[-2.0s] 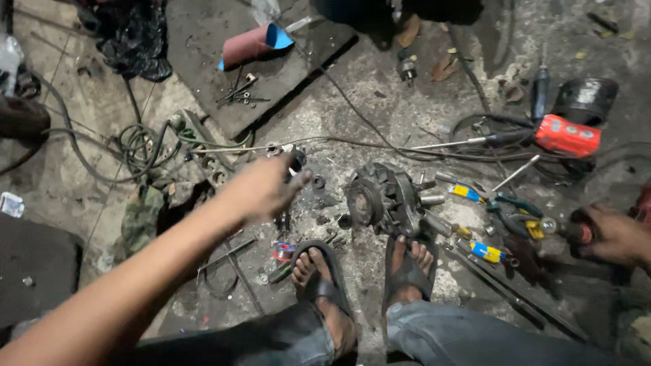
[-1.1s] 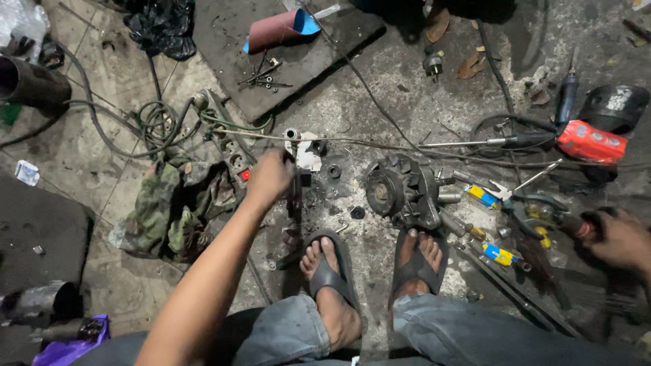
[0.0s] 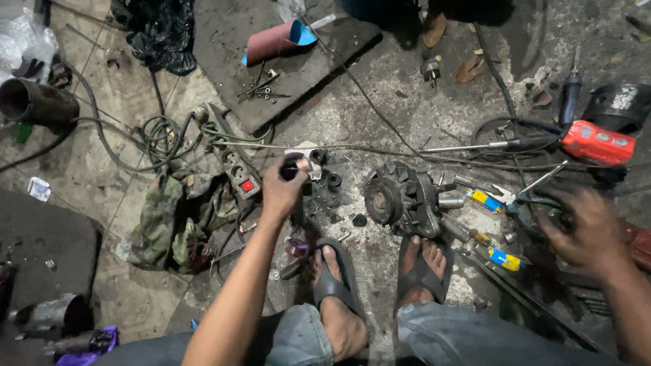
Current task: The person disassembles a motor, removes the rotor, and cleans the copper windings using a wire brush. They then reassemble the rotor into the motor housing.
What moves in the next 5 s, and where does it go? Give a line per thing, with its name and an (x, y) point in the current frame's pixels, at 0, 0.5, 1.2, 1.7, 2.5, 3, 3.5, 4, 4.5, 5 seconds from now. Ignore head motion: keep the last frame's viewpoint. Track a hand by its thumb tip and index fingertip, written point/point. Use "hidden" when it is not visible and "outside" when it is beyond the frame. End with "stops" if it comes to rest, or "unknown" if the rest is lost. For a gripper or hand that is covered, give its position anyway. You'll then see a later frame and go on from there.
copper slip ring: (299, 165) (415, 180) (433, 218) (433, 190) (391, 188) (431, 184) (461, 214) (566, 156) (430, 224) (371, 230)
worn black slip ring: (317, 157) (317, 157) (317, 157) (317, 157) (317, 157) (317, 157) (311, 154) (314, 173) (357, 230) (299, 236)
round metal rotor assembly with fan and shaft: (401, 199) (401, 199) (386, 196) (377, 190) (377, 182) stops
left hand: (308, 165)/(298, 150) (398, 183)/(390, 151) (425, 239)/(396, 208) (396, 212)/(379, 217) (335, 207)/(335, 211) (326, 195)/(322, 185) (320, 161)/(302, 145) (318, 148)/(331, 139) (375, 223)/(376, 188) (378, 242)/(377, 209)
right hand: (538, 217)/(546, 186) (419, 194)/(404, 154) (430, 220)/(422, 199) (420, 176)/(419, 183) (379, 195)/(385, 177) (414, 199)/(409, 157) (457, 226)/(455, 192) (558, 175)/(556, 121) (428, 229)/(439, 190) (399, 250)/(413, 201)

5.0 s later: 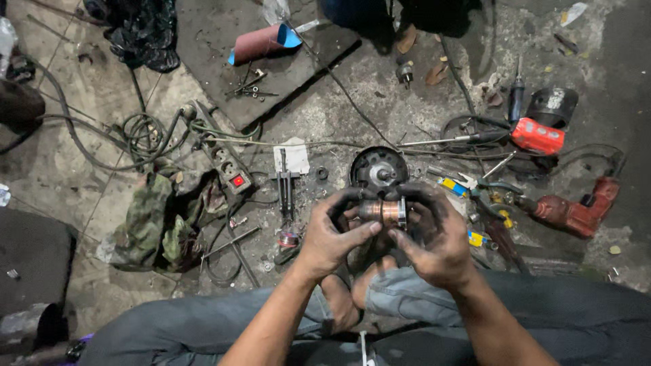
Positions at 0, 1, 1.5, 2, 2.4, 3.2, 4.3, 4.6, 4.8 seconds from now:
copper slip ring: (388, 211) (370, 252) (367, 254) (379, 235) (428, 209) (414, 229) (385, 235) stops
worn black slip ring: (353, 211) (357, 229) (354, 229) (356, 222) (361, 213) (370, 222) (367, 224) hidden hidden
left hand: (377, 228)/(372, 199) (347, 257)/(373, 218) (347, 258)/(371, 223) (364, 246)/(378, 212) (359, 231)/(357, 193) (370, 239)/(359, 196) (378, 245)/(377, 208) (384, 245)/(378, 214) (380, 243)/(375, 214)
right hand: (395, 235)/(405, 190) (365, 262)/(379, 224) (368, 260)/(382, 227) (374, 251)/(389, 216) (420, 228)/(437, 191) (404, 242)/(430, 211) (382, 247)/(397, 215) (380, 248)/(397, 220) (378, 247)/(395, 221)

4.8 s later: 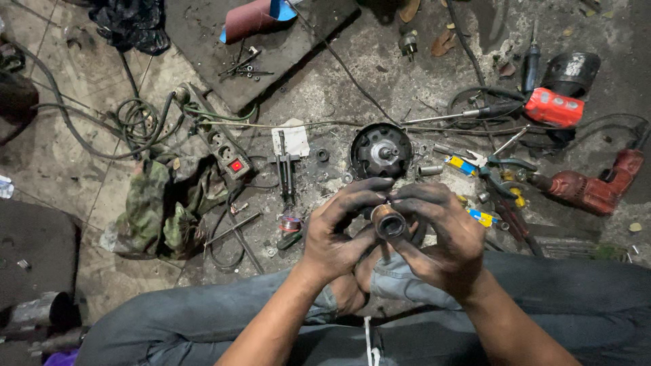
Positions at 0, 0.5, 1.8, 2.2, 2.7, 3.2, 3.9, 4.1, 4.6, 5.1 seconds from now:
copper slip ring: (388, 223) (381, 219) (430, 146) (401, 151) (400, 154) (395, 154) stops
worn black slip ring: hidden hidden (293, 154) (305, 158) (309, 161) (311, 162) (312, 161) (312, 160) (310, 161) (297, 167)
left hand: (385, 228)/(380, 197) (373, 226)/(375, 195) (313, 157)/(294, 143) (322, 163)/(304, 151) (320, 166)/(304, 154) (323, 168)/(307, 155) (324, 168)/(309, 156) (321, 168)/(307, 156) (319, 168)/(306, 155) (304, 172)/(292, 160)
right hand: (383, 231)/(400, 204) (380, 232)/(395, 200) (420, 162)/(444, 133) (402, 167)/(415, 138) (399, 169)/(414, 142) (397, 172)/(405, 138) (397, 172)/(402, 142) (394, 169)/(400, 141) stops

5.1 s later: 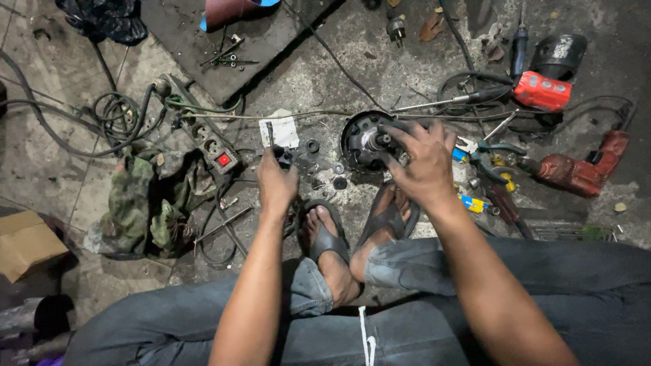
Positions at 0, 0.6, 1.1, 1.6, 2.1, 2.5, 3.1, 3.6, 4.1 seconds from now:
worn black slip ring: (285, 159) (288, 155) (293, 157) (302, 150) stops
left hand: (293, 164)/(279, 152) (299, 160)/(283, 147) (302, 164)/(288, 148) (306, 162)/(288, 140) (307, 163)/(286, 136) (308, 160)/(289, 133) (310, 160)/(290, 132) (308, 158)/(292, 134) (310, 160)/(294, 136)

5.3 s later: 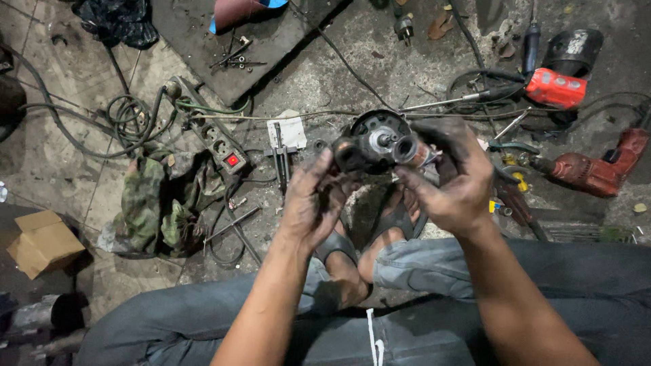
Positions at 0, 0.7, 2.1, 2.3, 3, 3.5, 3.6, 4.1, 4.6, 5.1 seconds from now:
copper slip ring: (411, 151) (392, 178) (370, 201) (369, 201) (371, 199) (374, 198) (372, 200) (371, 198) (370, 189) (364, 176)
worn black slip ring: (346, 157) (361, 169) hidden hidden hidden hidden hidden hidden hidden hidden
left hand: (324, 155)/(346, 149) (345, 177)/(359, 158) (345, 192)/(370, 180) (346, 191)/(370, 177) (349, 190)/(374, 178) (351, 191)/(374, 179) (349, 192)/(374, 179) (349, 189)/(376, 177) (347, 184)/(374, 171) (341, 174)/(363, 161)
right hand: (402, 173)/(427, 129) (385, 196)/(411, 162) (367, 210)/(382, 178) (367, 210)/(382, 178) (373, 211)/(390, 176) (370, 209)/(389, 177) (371, 209)/(388, 178) (373, 208)/(389, 177) (374, 203)/(387, 169) (365, 190)/(382, 158)

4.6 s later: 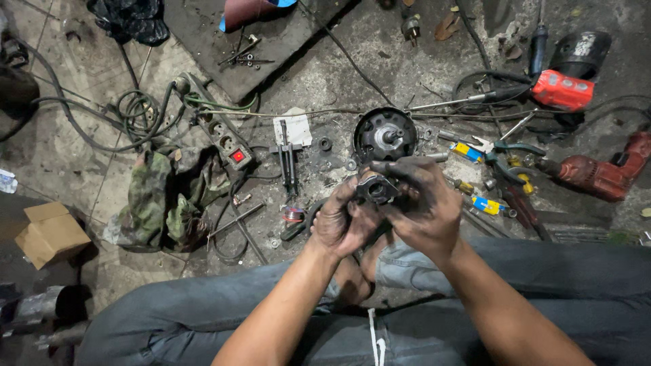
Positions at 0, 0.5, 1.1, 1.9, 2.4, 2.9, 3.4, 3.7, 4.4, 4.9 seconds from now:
copper slip ring: (375, 186) (369, 173) (371, 165) (370, 167) (371, 169) (369, 170) (370, 172) (375, 165) (379, 169) (381, 174)
left hand: (352, 181)/(380, 169) (346, 172)/(369, 160) (349, 164)/(366, 164) (349, 166)/(365, 165) (350, 164)/(368, 157) (347, 165)/(367, 159) (349, 165)/(369, 156) (356, 165)/(363, 153) (369, 180)/(360, 147) (373, 184)/(365, 152)
right hand: (379, 200)/(393, 166) (371, 187)/(388, 155) (373, 176)/(386, 144) (372, 177)/(385, 146) (372, 180)/(386, 148) (373, 179)/(380, 148) (371, 179)/(386, 150) (377, 180)/(389, 147) (379, 182)/(384, 151) (378, 187)/(383, 153)

